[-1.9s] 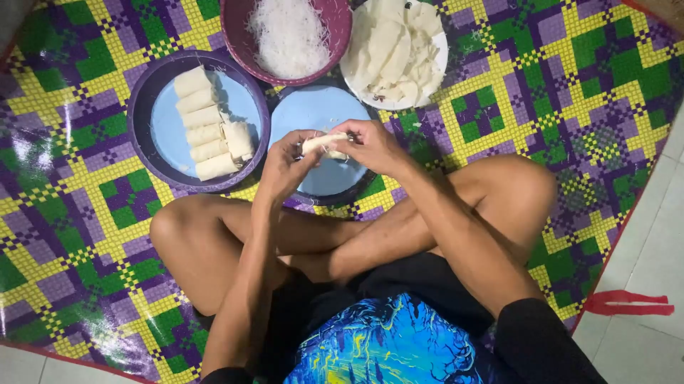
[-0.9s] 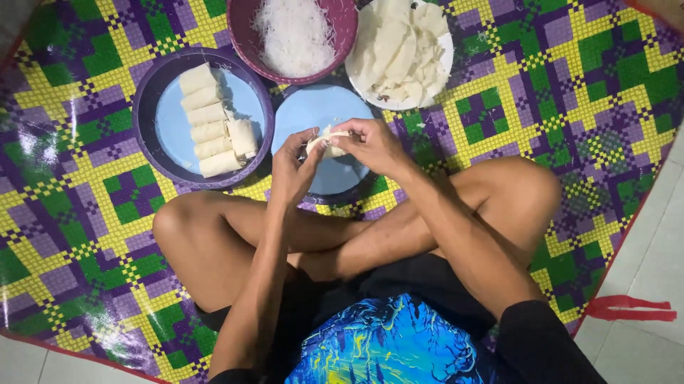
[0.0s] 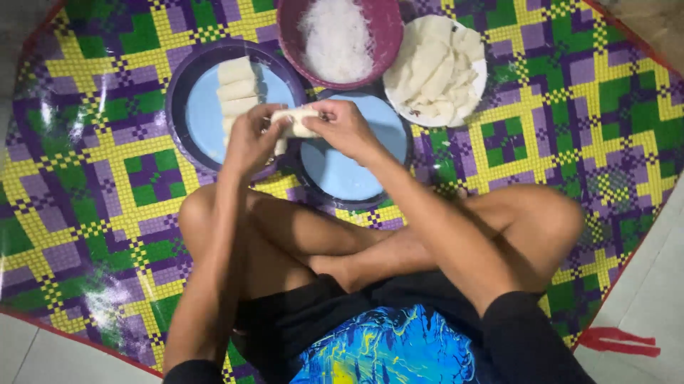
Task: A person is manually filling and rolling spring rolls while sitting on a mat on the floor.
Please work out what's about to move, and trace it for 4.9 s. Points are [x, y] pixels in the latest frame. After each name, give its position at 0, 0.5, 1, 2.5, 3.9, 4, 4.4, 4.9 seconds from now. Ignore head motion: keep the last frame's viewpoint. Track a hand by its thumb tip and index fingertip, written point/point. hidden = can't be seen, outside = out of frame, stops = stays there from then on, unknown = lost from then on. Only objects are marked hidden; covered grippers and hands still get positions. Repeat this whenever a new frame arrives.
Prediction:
pale spring roll with noodle filling: [297, 122] [265, 86] [258, 83] [302, 99] stops
left hand: [286, 124]/[284, 113] [253, 100]/[258, 99] [262, 95]/[261, 94] [333, 104]/[334, 85] [347, 147]/[352, 141] [345, 144]/[344, 138] [341, 151]/[344, 145] [332, 154]/[337, 140]
right hand: [300, 122]/[306, 110] [281, 96]/[291, 96] [277, 102]/[283, 111] [366, 91]/[355, 80] [388, 174]/[370, 168] [363, 191]/[347, 180] [354, 177]/[354, 159] [362, 153]/[367, 127]

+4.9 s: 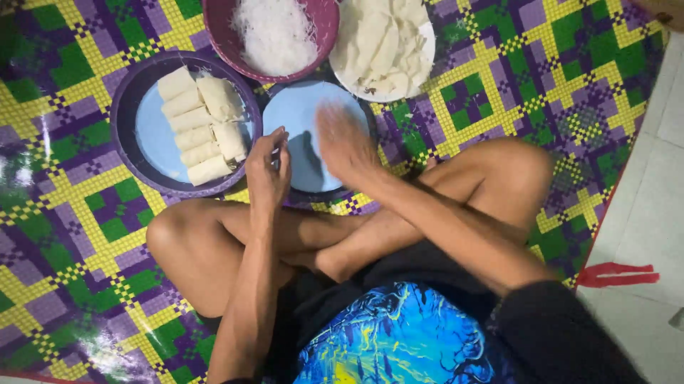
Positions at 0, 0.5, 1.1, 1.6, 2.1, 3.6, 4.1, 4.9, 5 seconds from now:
left hand: [282, 145]/[285, 129] [291, 148]/[295, 131] [299, 153]/[302, 135] [296, 147]/[297, 131] [240, 140]/[245, 121] [254, 136]/[256, 123] [254, 139]/[256, 124] [252, 139]/[259, 127] [250, 139]/[266, 127]
right hand: [317, 137]/[315, 110] [360, 167]/[352, 155] [378, 135]/[375, 122] [334, 105]/[327, 84] [287, 141]/[278, 130] [351, 126]/[353, 98] [345, 136]/[340, 110] [323, 156]/[296, 148] [320, 146]/[288, 126]

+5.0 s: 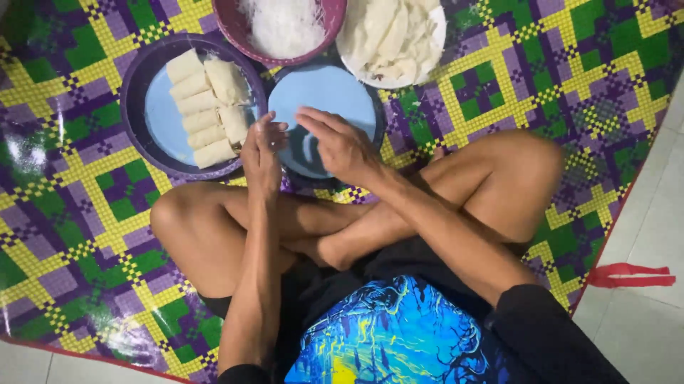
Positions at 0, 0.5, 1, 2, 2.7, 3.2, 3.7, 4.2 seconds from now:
left hand: [256, 126]/[273, 114] [237, 126]/[283, 103] [230, 122]/[269, 80] [375, 145]/[345, 97] [304, 138]/[300, 97] [316, 161]/[316, 130] [258, 138]/[261, 110] [196, 150]/[206, 116]
right hand: [325, 135]/[294, 113] [347, 117]/[336, 76] [314, 135]/[307, 102] [371, 81]/[341, 84] [334, 124]/[328, 96] [315, 145]/[335, 79] [341, 124]/[345, 89] [296, 162]/[271, 151]

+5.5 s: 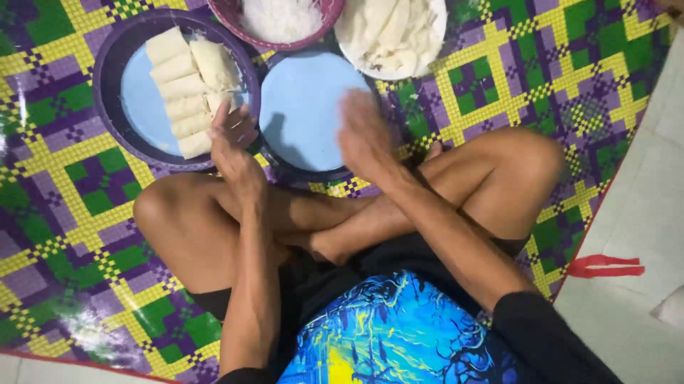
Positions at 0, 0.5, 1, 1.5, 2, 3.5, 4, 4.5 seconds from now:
left hand: [207, 133]/[224, 100] [206, 138]/[224, 108] [197, 139]/[217, 105] [201, 140]/[220, 108] [204, 139]/[224, 107] [220, 129]/[248, 109] stops
right hand: [340, 128]/[343, 97] [278, 113]/[292, 78] [324, 114]/[336, 85] [270, 163]/[257, 139] [306, 136]/[302, 102] [373, 154]/[360, 149] [345, 161]/[326, 152] [337, 186]/[319, 182]

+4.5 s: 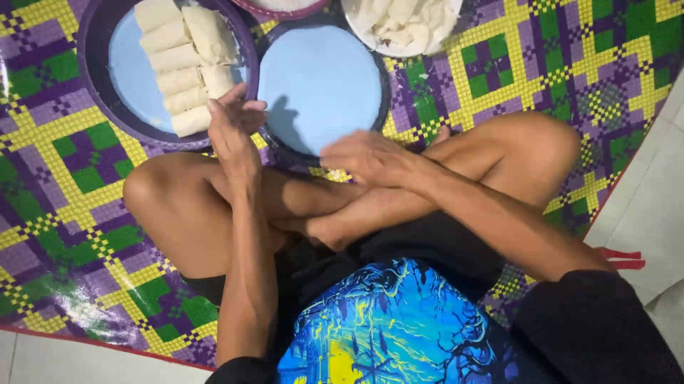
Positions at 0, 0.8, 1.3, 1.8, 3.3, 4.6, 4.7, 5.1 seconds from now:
left hand: [207, 105]/[245, 84] [204, 109]/[244, 90] [205, 108]/[246, 89] [209, 107]/[248, 90] [266, 107]/[263, 100] [216, 107]/[229, 91] [206, 106]/[220, 88] [201, 106]/[219, 87]
right hand: [338, 171]/[319, 166] [359, 129]/[341, 111] [365, 126]/[347, 118] [368, 123]/[343, 120] [342, 106]/[319, 84] [291, 105]/[292, 62] [271, 142]/[265, 138] [303, 111]/[281, 88]

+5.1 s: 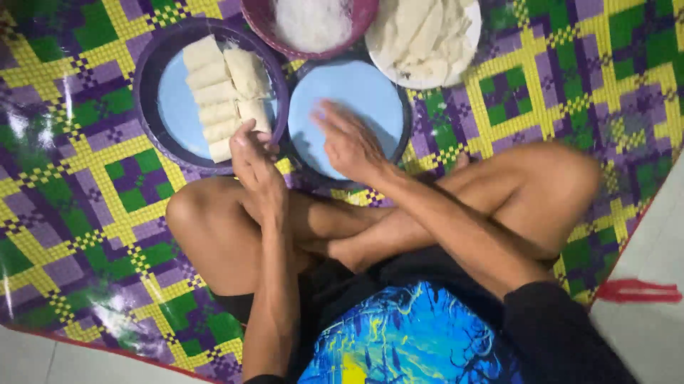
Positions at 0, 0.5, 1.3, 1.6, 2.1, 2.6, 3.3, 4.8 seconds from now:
left hand: [238, 139]/[254, 121] [236, 138]/[252, 119] [255, 137]/[265, 121] [375, 160]/[372, 137] [405, 180]/[405, 164] [407, 172]/[416, 147] [328, 166]/[328, 161] [328, 166]/[335, 162]
right hand: [329, 138]/[309, 117] [311, 145]/[293, 133] [377, 122]/[363, 110] [394, 107]/[384, 84] [415, 102]/[414, 73] [435, 100]/[432, 72] [375, 135]/[367, 131] [386, 133]/[373, 124]

